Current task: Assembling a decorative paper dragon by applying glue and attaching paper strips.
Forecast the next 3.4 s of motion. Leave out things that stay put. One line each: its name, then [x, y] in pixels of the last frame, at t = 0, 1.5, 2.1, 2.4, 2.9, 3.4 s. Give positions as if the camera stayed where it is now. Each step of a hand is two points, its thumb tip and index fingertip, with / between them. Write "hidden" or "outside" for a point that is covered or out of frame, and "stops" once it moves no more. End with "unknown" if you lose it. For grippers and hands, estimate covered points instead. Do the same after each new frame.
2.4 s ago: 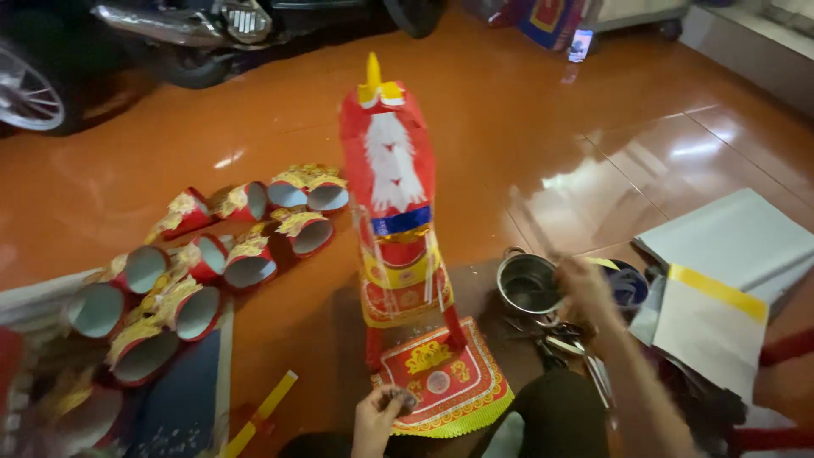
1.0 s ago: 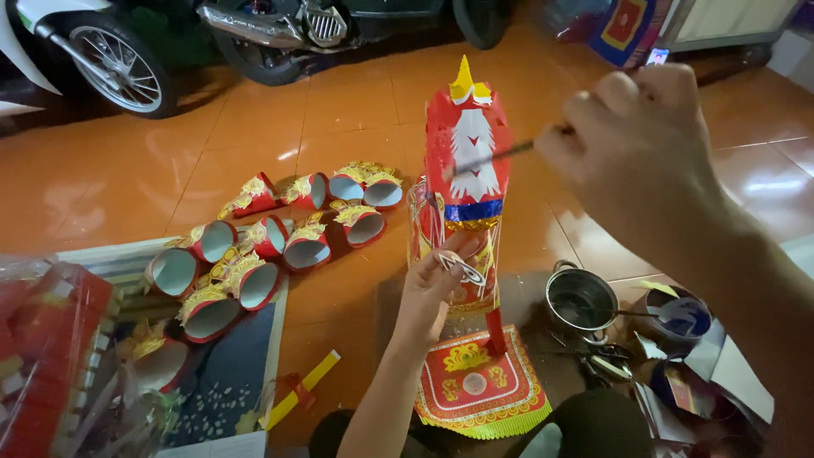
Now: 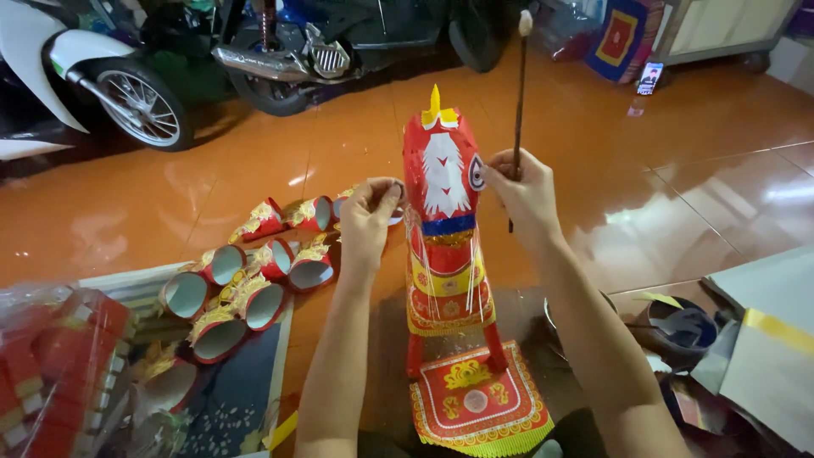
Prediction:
glue brush with long dark handle: [519, 117] [480, 119] [480, 116] [481, 116] [459, 163] [490, 155]
teardrop paper eye: [399, 195] [414, 172] [415, 177] [414, 177] [414, 173] [405, 180]
left hand: [399, 189]/[401, 186] [406, 207]/[417, 179] [406, 186]/[413, 171] [396, 188]/[408, 171] [399, 207]/[413, 179] [385, 210]/[403, 189]
right hand: [483, 174]/[489, 167] [469, 178]/[474, 166] [464, 176]/[470, 165] [472, 174]/[472, 166] [481, 195]/[472, 174] [496, 198]/[485, 180]

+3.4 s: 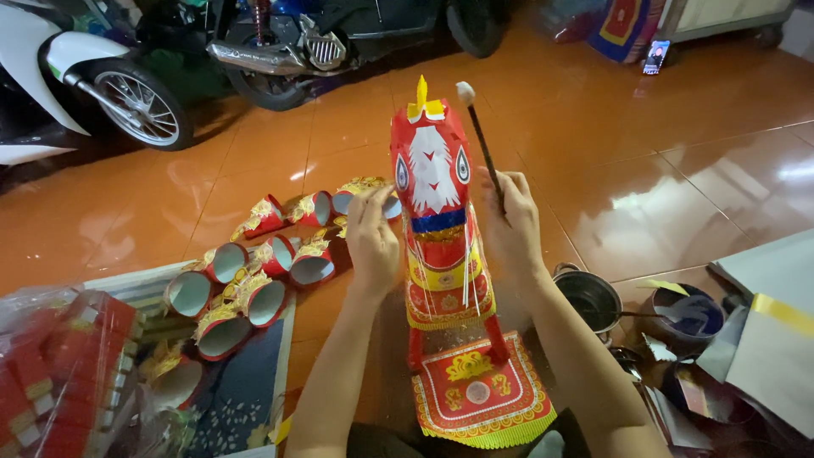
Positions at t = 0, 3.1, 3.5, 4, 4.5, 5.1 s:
blue pen-shaped tool: hidden hidden [650, 346] [582, 257] [484, 110] [461, 69]
left hand: [377, 206]/[394, 184] [379, 362]/[356, 342] [393, 269]/[372, 229] [410, 226]/[389, 201] [413, 218]/[391, 198] [409, 222]/[393, 195]
right hand: [490, 190]/[479, 172] [637, 363]/[643, 364] [660, 337]/[655, 332] [569, 249]/[566, 244] [474, 106]/[479, 112] [444, 64]/[463, 78]

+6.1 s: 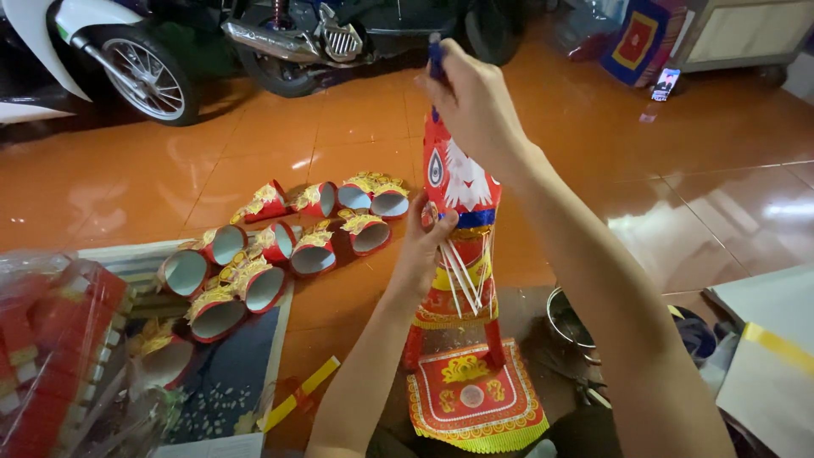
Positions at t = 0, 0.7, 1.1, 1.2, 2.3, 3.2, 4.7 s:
blue pen-shaped tool: [436, 74] [419, 63] [440, 79] [453, 67] hidden [547, 386] [547, 386]
left hand: [452, 214]/[434, 190] [453, 216]/[433, 194] [453, 218]/[433, 197] [458, 216]/[431, 192] [485, 454]/[485, 448] outside [525, 439]/[525, 436]
right hand: [424, 77]/[446, 81] [413, 82]/[435, 72] [424, 58]/[447, 71] [448, 57]/[467, 70] [540, 389]/[547, 386] outside outside/[552, 457]

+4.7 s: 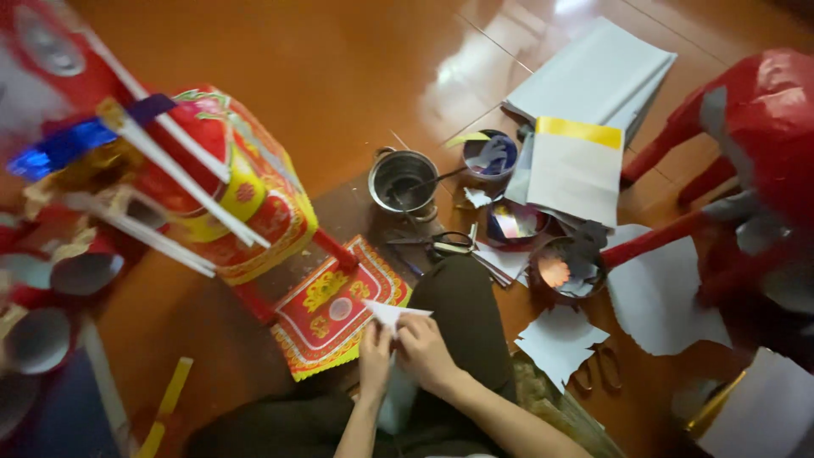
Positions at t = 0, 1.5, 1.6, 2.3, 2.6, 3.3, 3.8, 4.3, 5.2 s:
red paper triangle: [392, 314] [341, 365] [341, 365] [344, 360] [343, 361] [298, 367] [354, 374] [378, 386] [371, 392]
red paper triangle: hidden hidden hidden hidden [348, 354] [371, 345] [352, 360] [404, 300] hidden
left hand: [385, 329]/[387, 325] [345, 360]/[347, 350] [344, 362]/[347, 350] [345, 358]/[350, 347] [347, 359]/[354, 347] [309, 361]/[315, 353] [348, 359]/[352, 350] [363, 361]/[373, 357] [361, 364]/[367, 361]
right hand: [398, 341]/[403, 337] [359, 377]/[347, 372] [359, 377]/[349, 372] [355, 384]/[351, 366] [358, 379]/[355, 364] [375, 351]/[376, 353] [363, 371]/[361, 376] [423, 316]/[419, 314] [359, 359]/[362, 362]

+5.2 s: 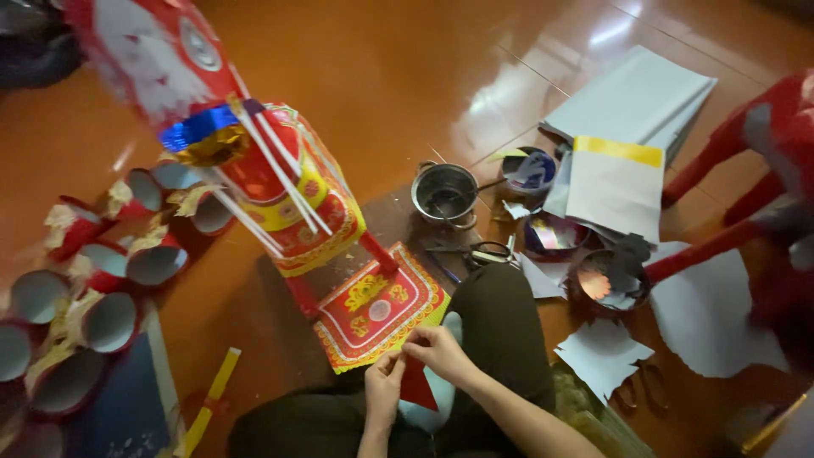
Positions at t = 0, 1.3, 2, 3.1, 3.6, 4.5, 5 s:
red paper triangle: [416, 382] [418, 350] [386, 407] [401, 381] [406, 374] [402, 372] [395, 378]
left hand: [406, 355]/[411, 354] [379, 378]/[386, 377] [379, 428]/[389, 409] [398, 368]/[409, 379] [396, 360]/[408, 377] [396, 361]/[408, 361] [391, 361]/[393, 360]
right hand: [406, 349]/[408, 351] [428, 323]/[437, 332] [407, 379]/[410, 386] [391, 344]/[391, 346] [395, 338]/[396, 343] [392, 353]/[402, 358] [390, 353]/[396, 358]

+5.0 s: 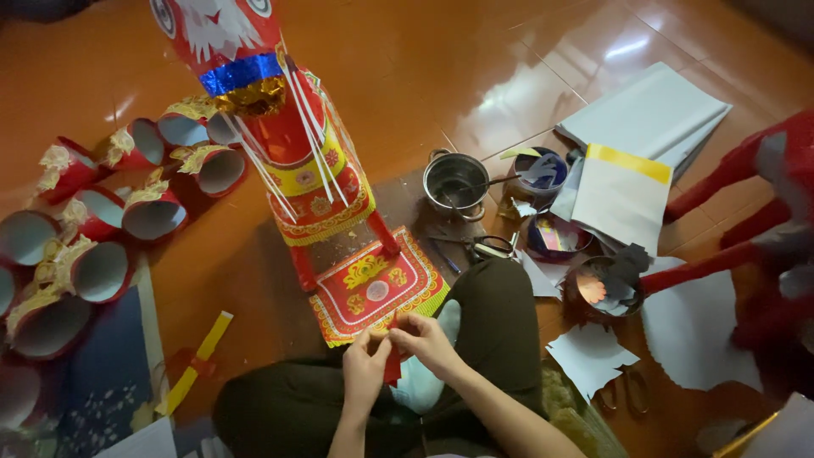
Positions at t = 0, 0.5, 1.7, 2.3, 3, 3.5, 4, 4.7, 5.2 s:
red paper triangle: [392, 356] [410, 350] [366, 336] [362, 337] [345, 314] [341, 315] [354, 318] [361, 322] [384, 305]
left hand: [389, 340]/[391, 339] [397, 358]/[394, 365] [357, 338]/[354, 333] [367, 342]/[369, 335] [343, 313]/[340, 303] [351, 318]/[344, 312] [356, 320]/[347, 305] [356, 328]/[350, 317] [353, 329]/[349, 326]
right hand: [390, 332]/[395, 337] [407, 314]/[421, 322] [384, 351]/[386, 353] [381, 367]/[394, 361] unknown

